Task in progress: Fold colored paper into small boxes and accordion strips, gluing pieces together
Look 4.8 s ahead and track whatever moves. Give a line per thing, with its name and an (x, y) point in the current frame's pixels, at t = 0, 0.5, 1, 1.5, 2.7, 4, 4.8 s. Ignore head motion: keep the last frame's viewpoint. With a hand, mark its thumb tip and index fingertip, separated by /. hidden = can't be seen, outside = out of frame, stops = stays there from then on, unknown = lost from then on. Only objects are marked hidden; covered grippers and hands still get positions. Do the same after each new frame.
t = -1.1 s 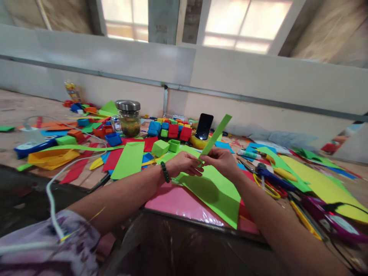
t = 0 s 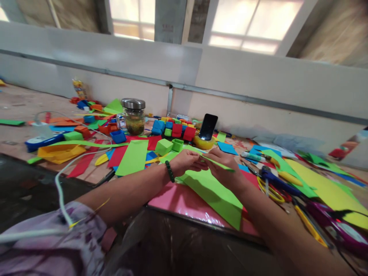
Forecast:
narrow lime green paper strip: (215, 162) (215, 180) (192, 179) (185, 176) (234, 148) (224, 162) (229, 154)
left hand: (209, 158)/(205, 163) (206, 151)/(203, 157) (211, 159)/(208, 142) (210, 160)/(208, 171) (203, 159)/(207, 165) (210, 155)/(209, 163) (209, 155)/(208, 161)
right hand: (206, 159)/(202, 162) (206, 158)/(201, 158) (207, 154)/(208, 163) (209, 156)/(216, 167) (208, 156)/(209, 154) (210, 155)/(208, 155) (207, 155)/(205, 157)

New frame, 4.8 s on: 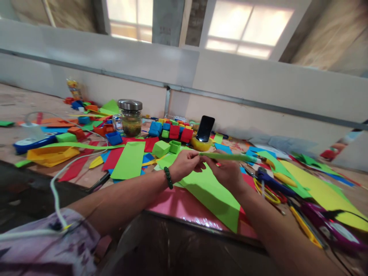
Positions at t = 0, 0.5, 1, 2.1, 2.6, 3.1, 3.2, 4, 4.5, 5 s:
narrow lime green paper strip: (227, 156) (210, 177) (207, 156) (198, 180) (208, 131) (224, 148) (227, 147) (230, 158) (207, 180) (210, 178)
left hand: (206, 157)/(205, 163) (208, 150)/(203, 157) (210, 156)/(213, 159) (208, 156)/(210, 166) (207, 158)/(210, 155) (203, 161)/(206, 167) (203, 160)/(207, 167) (204, 156)/(202, 166) (207, 152)/(203, 162) (207, 152)/(214, 152)
right hand: (205, 157)/(203, 159) (205, 159)/(199, 154) (212, 155)/(209, 152) (204, 158)/(206, 158) (213, 150)/(215, 150) (207, 158)/(208, 155) (208, 157)/(208, 155) (209, 157)/(207, 155) (207, 164)/(197, 158) (213, 168)/(202, 162)

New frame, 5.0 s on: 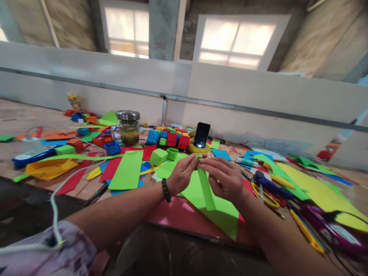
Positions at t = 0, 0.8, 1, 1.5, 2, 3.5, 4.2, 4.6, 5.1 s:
narrow lime green paper strip: (205, 184) (199, 170) (204, 191) (185, 148) (213, 154) (213, 152) (200, 174) (202, 159) (201, 162)
left hand: (201, 159)/(209, 158) (206, 166)/(205, 174) (206, 166)/(210, 175) (202, 157)/(205, 165) (204, 165)/(204, 166) (207, 163)/(204, 166) (203, 157)/(207, 157) (205, 160)/(207, 152) (209, 166)/(208, 170)
right hand: (208, 174)/(196, 169) (204, 162)/(206, 167) (205, 162)/(210, 168) (201, 157)/(201, 161) (200, 162)/(202, 161) (204, 158)/(207, 168) (202, 167)/(195, 161) (208, 160)/(207, 158) (200, 164)/(203, 169)

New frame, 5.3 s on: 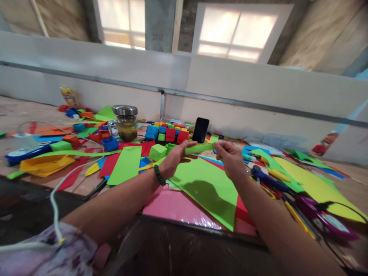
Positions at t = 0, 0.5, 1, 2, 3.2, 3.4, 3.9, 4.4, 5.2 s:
narrow lime green paper strip: (200, 148) (199, 140) (212, 152) (212, 153) (197, 162) (193, 163) (195, 167) (197, 158) (201, 149)
left hand: (193, 144)/(198, 147) (202, 152)/(203, 158) (206, 158)/(206, 161) (197, 158)/(198, 164) (199, 152)/(202, 154) (198, 150)/(202, 149) (202, 154)/(202, 142) (208, 164)/(204, 143) (204, 158)/(201, 165)
right hand: (213, 144)/(214, 151) (195, 158)/(195, 160) (201, 156)/(202, 157) (200, 156)/(201, 160) (200, 165)/(190, 158) (201, 163)/(192, 159) (201, 157)/(205, 164) (200, 160)/(202, 164) (199, 157)/(203, 156)

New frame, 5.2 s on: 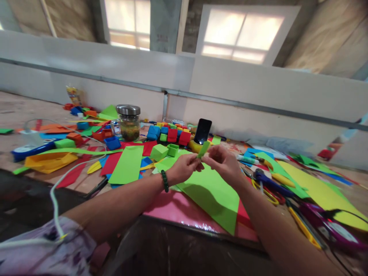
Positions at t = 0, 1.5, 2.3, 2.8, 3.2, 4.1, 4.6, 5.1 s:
narrow lime green paper strip: (203, 150) (210, 154) (202, 164) (203, 157) (204, 158) (203, 146) (207, 154) (205, 156)
left hand: (206, 160)/(203, 166) (202, 157)/(200, 168) (201, 154)/(203, 163) (206, 158)/(207, 168) (206, 161)/(211, 160) (207, 155)/(207, 161) (205, 159)/(204, 163) (200, 159)/(198, 165)
right hand: (201, 159)/(205, 158) (206, 158)/(204, 159) (207, 165)/(199, 159) (207, 158)/(203, 156) (209, 159)/(207, 157) (201, 156)/(202, 158) stops

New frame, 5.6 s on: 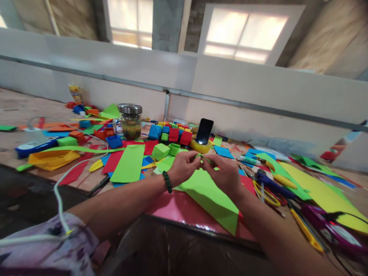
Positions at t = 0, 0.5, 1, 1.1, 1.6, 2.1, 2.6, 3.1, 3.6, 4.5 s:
left hand: (203, 158)/(203, 164) (205, 153)/(206, 155) (206, 155)/(209, 155) (207, 157)/(209, 156) (207, 154)/(206, 161) (209, 155)/(207, 161) (208, 155)/(208, 162) (208, 160)/(204, 169) (204, 160)/(204, 169) (205, 158)/(202, 172)
right hand: (204, 160)/(202, 159) (200, 163)/(199, 153) (206, 156)/(205, 151) (207, 156)/(205, 151) (204, 158)/(204, 154) (204, 161)/(202, 153) (204, 158)/(206, 161) (204, 160)/(204, 159) (205, 159)/(205, 159) (209, 164)/(202, 160)

